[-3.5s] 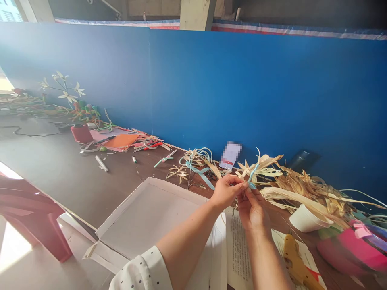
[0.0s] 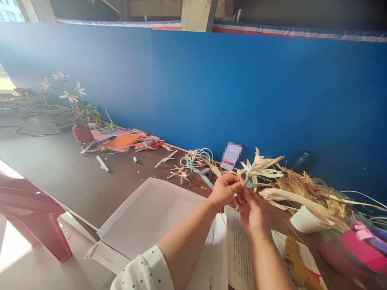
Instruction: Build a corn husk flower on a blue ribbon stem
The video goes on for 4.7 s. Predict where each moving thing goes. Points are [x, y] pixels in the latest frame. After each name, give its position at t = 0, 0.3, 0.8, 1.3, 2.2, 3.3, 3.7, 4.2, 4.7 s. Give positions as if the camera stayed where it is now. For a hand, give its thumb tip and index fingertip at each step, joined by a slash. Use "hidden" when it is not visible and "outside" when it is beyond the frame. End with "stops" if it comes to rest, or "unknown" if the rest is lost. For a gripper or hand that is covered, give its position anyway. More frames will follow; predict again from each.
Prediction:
corn husk flower with blue ribbon stem: [248, 176] [246, 176] [246, 176] [247, 177] [251, 178] [255, 179] [257, 180] [251, 179] [252, 179]
right hand: [246, 189]/[244, 186] [244, 190]/[245, 187] [244, 190]/[244, 186] [246, 190]/[246, 186] [250, 189]/[250, 187] [252, 189]/[254, 187] [253, 190]/[255, 189] [248, 189]/[250, 188] [247, 190]/[250, 187]

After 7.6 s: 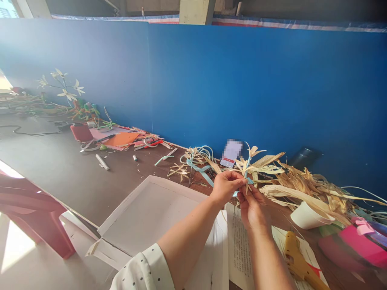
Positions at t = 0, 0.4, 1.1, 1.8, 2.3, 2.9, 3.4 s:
right hand: [245, 186]/[246, 182] [245, 186]/[246, 182] [271, 190]/[248, 184] [248, 186]/[247, 182] stops

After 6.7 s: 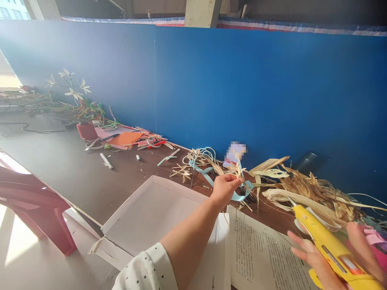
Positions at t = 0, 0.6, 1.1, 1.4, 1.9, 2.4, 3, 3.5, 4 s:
yellow hot glue gun: hidden hidden [297, 238] [281, 221] [276, 217] stops

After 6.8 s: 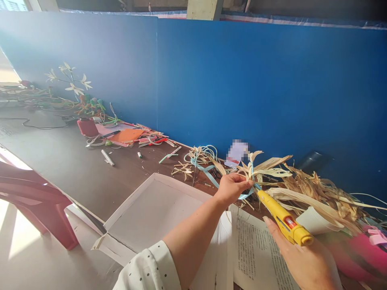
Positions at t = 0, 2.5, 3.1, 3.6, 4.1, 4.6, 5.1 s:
yellow hot glue gun: [283, 218] [304, 258] stops
right hand: [280, 228]/[270, 219] [300, 224]/[298, 216] [259, 195]/[253, 193] [258, 194]/[256, 192] [259, 192]/[258, 191] [261, 193]/[260, 192] [271, 194]/[263, 195]

